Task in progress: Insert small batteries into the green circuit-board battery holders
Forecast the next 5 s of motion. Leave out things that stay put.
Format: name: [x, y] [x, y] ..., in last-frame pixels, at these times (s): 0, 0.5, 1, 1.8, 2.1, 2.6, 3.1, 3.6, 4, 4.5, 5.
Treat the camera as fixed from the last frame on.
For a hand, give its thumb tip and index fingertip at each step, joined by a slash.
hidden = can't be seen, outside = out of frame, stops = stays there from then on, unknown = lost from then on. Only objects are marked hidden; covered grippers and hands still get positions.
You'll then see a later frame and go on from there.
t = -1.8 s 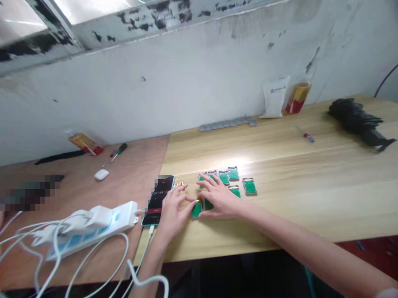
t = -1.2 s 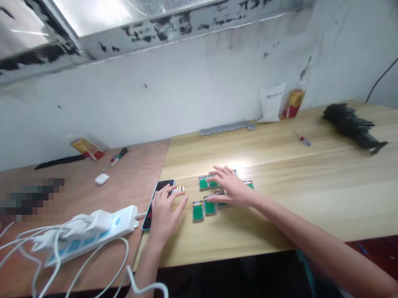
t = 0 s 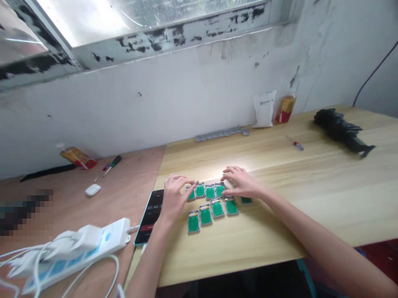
small yellow and silver battery: [196, 183] [216, 181] [219, 181] [220, 184] hidden hidden hidden hidden hidden hidden hidden
small yellow and silver battery: hidden hidden hidden hidden [178, 203] [202, 187] [208, 187] [212, 186] hidden hidden hidden
small yellow and silver battery: hidden hidden hidden hidden hidden hidden hidden hidden [173, 202] [195, 190] [202, 187]
left hand: [194, 186]/[194, 185] [217, 183]/[217, 183] [219, 182]/[219, 184] [176, 201]/[173, 200] [177, 204]/[176, 205] [203, 189]/[204, 189] [208, 188]/[208, 190] [189, 193]/[192, 187] [173, 203]/[173, 204] [194, 192]/[197, 191] [200, 189]/[203, 190]
right hand: [222, 195]/[221, 184] [222, 195]/[221, 182] [222, 195]/[218, 181] [223, 195]/[222, 183] [221, 191]/[219, 179] [212, 196]/[211, 186] [211, 199]/[209, 186] [215, 197]/[213, 186] [199, 199]/[200, 182] [204, 203]/[203, 188] [205, 203]/[203, 188]

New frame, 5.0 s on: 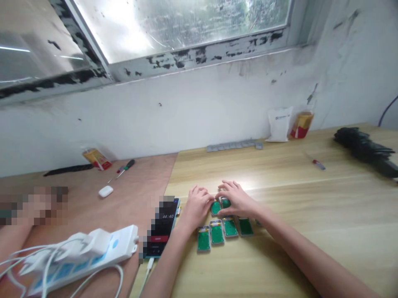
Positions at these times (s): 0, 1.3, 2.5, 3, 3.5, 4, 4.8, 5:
small yellow and silver battery: hidden [182, 210] [197, 208] [203, 204] [204, 206] [205, 208] hidden hidden
left hand: [213, 200]/[216, 202] [182, 214]/[183, 211] [194, 210]/[197, 210] [204, 206]/[206, 207] [201, 210]/[203, 207] [194, 254]/[205, 244] [198, 244]/[206, 237] [199, 244]/[206, 235]
right hand: [217, 217]/[216, 200] [203, 219]/[203, 203] [206, 220]/[205, 205] [207, 220]/[204, 204] [207, 221]/[205, 205] [214, 225]/[210, 214] [208, 242]/[208, 242] [207, 241]/[209, 241]

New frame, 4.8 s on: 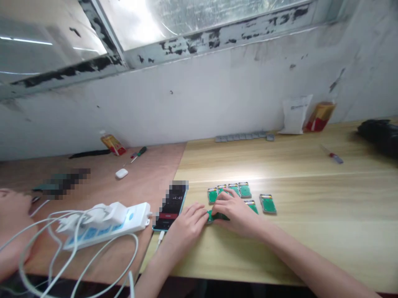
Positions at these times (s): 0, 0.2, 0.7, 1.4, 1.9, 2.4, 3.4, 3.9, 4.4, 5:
green circuit-board battery holder: [236, 210] [236, 210] [236, 210] [236, 210] [236, 210] [236, 210] [236, 210] [241, 207] [245, 207] [252, 209]
left hand: [204, 221]/[212, 216] [205, 221]/[212, 215] [203, 218]/[212, 213] [182, 220]/[188, 215] [207, 225]/[212, 215] [211, 226]/[218, 214] [220, 223]/[225, 221] [187, 213]/[193, 213] [235, 233]/[236, 220] [241, 213]/[246, 211]
right hand: [213, 220]/[214, 220] [213, 219]/[214, 219] [214, 219]/[216, 218] [210, 227]/[212, 220] [229, 222]/[223, 219] [232, 228]/[229, 230] [234, 226]/[228, 228] [239, 213]/[235, 207] [250, 213]/[246, 213] [255, 214]/[250, 215]

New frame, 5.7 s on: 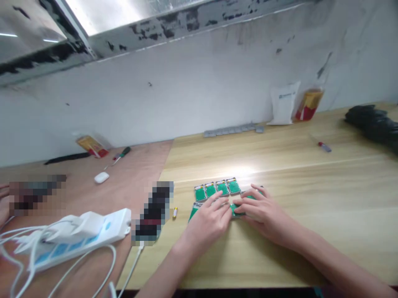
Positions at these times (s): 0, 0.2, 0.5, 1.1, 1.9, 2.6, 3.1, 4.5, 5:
green circuit-board battery holder: hidden hidden hidden [253, 200] [253, 200] [257, 200] [256, 199] [249, 208] [249, 208]
green circuit-board battery holder: hidden hidden hidden hidden hidden hidden hidden [271, 192] [268, 204]
left hand: [230, 214]/[233, 211] [230, 215]/[233, 213] [220, 212]/[224, 208] [175, 216]/[179, 212] [241, 224]/[242, 222] [250, 202]/[250, 204] [246, 203]/[250, 201] [199, 222]/[202, 206] [219, 240]/[220, 218]
right hand: [243, 214]/[235, 216] [245, 214]/[235, 217] [243, 214]/[235, 217] [249, 206]/[248, 198] [259, 205]/[255, 205] [258, 204]/[255, 204] [259, 204]/[255, 205] [275, 200]/[269, 196] [270, 209]/[270, 209]

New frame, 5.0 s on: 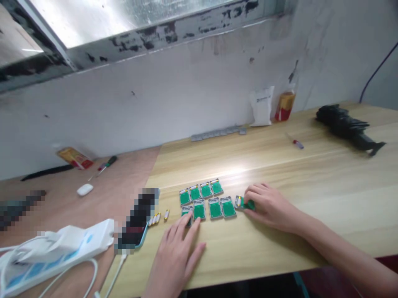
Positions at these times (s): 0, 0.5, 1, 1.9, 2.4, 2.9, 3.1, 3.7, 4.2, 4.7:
green circuit-board battery holder: [245, 204] [249, 202] [249, 202] [246, 202] [241, 211] [238, 210] stops
small yellow and silver battery: hidden hidden hidden hidden hidden [165, 215] [165, 215] [178, 208] [231, 195] [235, 197]
left hand: [200, 243]/[202, 222] [241, 205]/[243, 204] [241, 204]/[243, 206] [239, 206]/[241, 202] [170, 219]/[175, 214] [168, 221]/[168, 213] [168, 219]/[168, 213] [175, 213]/[178, 208] [231, 199]/[233, 197] [235, 199]/[237, 199]
right hand: [248, 208]/[248, 208] [254, 206]/[250, 207] [252, 207]/[249, 207] [251, 208]/[249, 207] [245, 224]/[241, 207] [245, 225]/[234, 197] [244, 225]/[234, 197] [246, 225]/[236, 199] [244, 221]/[236, 200] [244, 221]/[235, 199]

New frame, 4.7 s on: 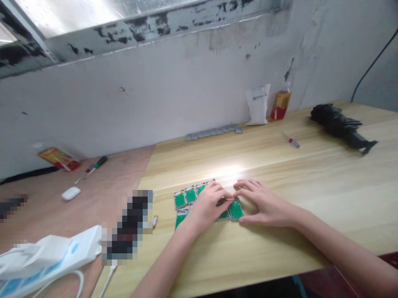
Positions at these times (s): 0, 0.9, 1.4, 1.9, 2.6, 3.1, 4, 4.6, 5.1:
small yellow and silver battery: [155, 222] [155, 222] [155, 222] [155, 223] [155, 225] [161, 222] [221, 204] stops
left hand: [232, 201]/[234, 201] [236, 204]/[235, 205] [237, 203]/[237, 205] [173, 218]/[176, 211] [160, 225]/[158, 221] [161, 224]/[162, 222] [222, 207]/[223, 208] [217, 206]/[219, 209] [216, 208]/[219, 206]
right hand: [242, 224]/[232, 201] [242, 225]/[233, 204] [241, 225]/[234, 204] [243, 225]/[234, 203] [226, 227]/[221, 208] [226, 230]/[220, 207] [226, 228]/[222, 205] [226, 228]/[220, 205] [227, 226]/[224, 205]

